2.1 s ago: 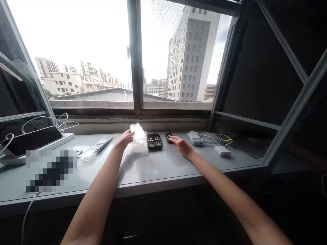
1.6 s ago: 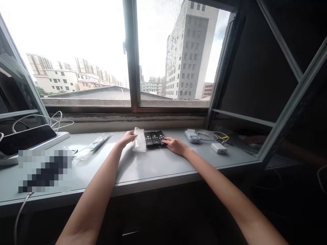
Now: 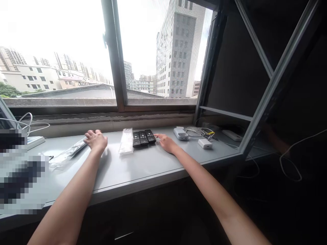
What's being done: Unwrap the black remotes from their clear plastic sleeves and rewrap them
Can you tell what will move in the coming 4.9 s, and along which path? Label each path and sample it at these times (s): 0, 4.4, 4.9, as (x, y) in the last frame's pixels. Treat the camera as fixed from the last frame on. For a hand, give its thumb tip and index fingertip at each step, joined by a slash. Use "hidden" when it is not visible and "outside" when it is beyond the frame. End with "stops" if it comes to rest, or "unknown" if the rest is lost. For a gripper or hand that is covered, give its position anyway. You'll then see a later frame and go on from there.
black remote control: (77, 148) (94, 126) (111, 128)
clear plastic sleeve: (71, 152) (96, 126) (116, 129)
left hand: (106, 136)/(100, 134) (92, 124)/(96, 120) (109, 127)/(111, 125)
right hand: (160, 142)/(154, 136) (142, 143)/(134, 150) (131, 140)/(129, 138)

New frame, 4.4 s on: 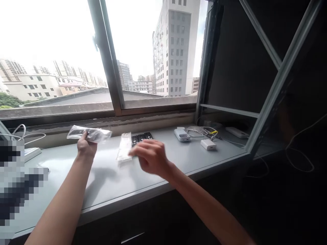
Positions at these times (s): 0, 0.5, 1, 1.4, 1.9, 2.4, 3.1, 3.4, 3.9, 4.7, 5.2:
black remote control: (88, 133) (106, 134) (106, 135) (105, 135) (109, 135) (109, 137) (113, 137) (116, 136) (123, 137) stops
clear plastic sleeve: (90, 134) (110, 136) (109, 137) (108, 137) (112, 136) (111, 139) (116, 138) (117, 137) (123, 137) stops
left hand: (86, 131)/(90, 126) (105, 133)/(107, 131) (107, 134)/(109, 132) (108, 134)/(109, 132) (110, 134)/(111, 132) (112, 135)/(113, 134) (114, 135)/(116, 134) (118, 133)/(119, 133) (123, 133)/(124, 133) (120, 131)/(128, 131) (118, 134)/(124, 131)
right hand: (138, 152)/(129, 160) (128, 146)/(126, 143) (128, 147)/(127, 146) (128, 151)/(119, 148) (131, 146)/(123, 143) (130, 146)/(127, 146) (127, 142)/(128, 145) (124, 140)/(133, 144) (130, 141)/(129, 140) (128, 138)/(125, 139) (130, 139)/(132, 142)

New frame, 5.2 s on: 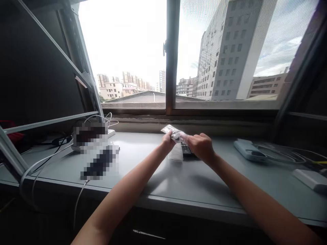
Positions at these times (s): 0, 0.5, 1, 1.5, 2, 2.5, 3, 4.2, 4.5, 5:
black remote control: (174, 133) (173, 133) (171, 133) (160, 136) (163, 137) (172, 136) (203, 128) (209, 144) stops
clear plastic sleeve: (175, 134) (174, 133) (170, 131) (152, 131) (153, 126) (155, 122) (144, 117) (172, 143) stops
left hand: (171, 130)/(176, 128) (171, 130)/(175, 128) (166, 128)/(172, 127) (146, 128)/(154, 125) (146, 124)/(156, 122) (156, 123)/(157, 121) (147, 123)/(147, 121) (169, 139)/(170, 137) (169, 136)/(170, 135) (150, 139)/(151, 138)
right hand: (186, 138)/(186, 141) (190, 137)/(181, 137) (185, 142)/(180, 145) (179, 146)/(173, 142) (171, 145)/(172, 147) (181, 143)/(181, 144) (209, 135)/(208, 136) (213, 147)/(217, 150) (213, 145)/(216, 150) (226, 146)/(217, 143)

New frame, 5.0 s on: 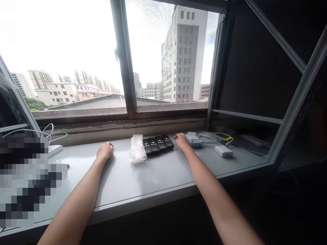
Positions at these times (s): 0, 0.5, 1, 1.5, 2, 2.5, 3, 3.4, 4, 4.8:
black remote control: (168, 142) (168, 142) (168, 142) (167, 140) (170, 138) (170, 139) (159, 133) (137, 148) (138, 145) (143, 138)
clear plastic sleeve: (137, 148) (137, 148) (137, 148) (138, 149) (127, 133) (116, 136) (112, 143) (115, 139) (117, 136) (124, 133)
left hand: (111, 148)/(113, 147) (113, 148)/(115, 148) (131, 138)/(128, 149) (135, 143)/(129, 151) (125, 137)/(126, 137) (110, 137)/(110, 135) (112, 141)/(113, 139) (111, 136)/(110, 136) (117, 135)/(114, 135) (126, 132)/(125, 130)
right hand: (179, 141)/(174, 140) (178, 141)/(173, 141) (178, 141)/(172, 139) (166, 141)/(169, 137) (172, 142)/(173, 138) (172, 144)/(174, 138) (162, 138)/(162, 130) (146, 152)/(140, 143) (146, 152)/(141, 142) (149, 145)/(146, 134)

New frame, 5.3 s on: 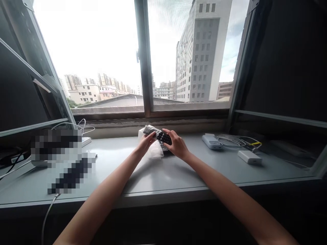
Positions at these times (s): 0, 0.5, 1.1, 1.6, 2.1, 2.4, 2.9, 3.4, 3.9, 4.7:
black remote control: (159, 135) (146, 132) (143, 138) (143, 137) (144, 136) (143, 138) (147, 133) (146, 135) (144, 135) (147, 134)
clear plastic sleeve: (147, 132) (136, 130) (126, 126) (126, 125) (126, 127) (123, 126) (132, 124) (132, 123) (133, 126) (142, 130)
left hand: (155, 132)/(155, 130) (133, 123)/(141, 123) (117, 126)/(123, 119) (119, 122)/(123, 114) (114, 121)/(125, 116) (114, 120)/(119, 112) (137, 120)/(141, 119) (139, 124)/(138, 117) (140, 126)/(143, 123) (146, 129)/(151, 127)
right hand: (164, 142)/(162, 129) (150, 139)/(148, 129) (150, 146)/(148, 135) (149, 146)/(149, 138) (150, 146)/(149, 137) (149, 146)/(146, 134) (151, 142)/(153, 135) (150, 146)/(147, 133) (147, 149)/(145, 130) (150, 141)/(152, 133)

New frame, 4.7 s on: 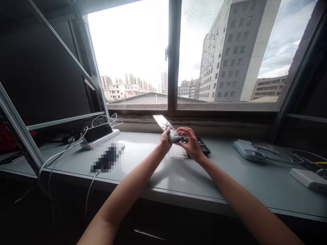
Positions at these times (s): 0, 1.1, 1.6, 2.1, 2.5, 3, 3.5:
black remote control: (171, 133) (184, 128) (180, 125) (173, 123) (160, 126) (150, 141) (147, 145)
clear plastic sleeve: (167, 127) (183, 127) (180, 126) (174, 125) (161, 127) (150, 143) (146, 147)
left hand: (170, 127)/(175, 126) (181, 126)/(190, 130) (183, 128)/(184, 127) (178, 128)/(178, 126) (162, 128)/(164, 125) (152, 143)/(150, 144) (140, 140)/(139, 140)
right hand: (175, 140)/(176, 132) (188, 133)/(184, 125) (188, 134)/(184, 133) (186, 135)/(179, 130) (191, 134)/(182, 136) (197, 138)/(191, 138) (183, 141)/(183, 140)

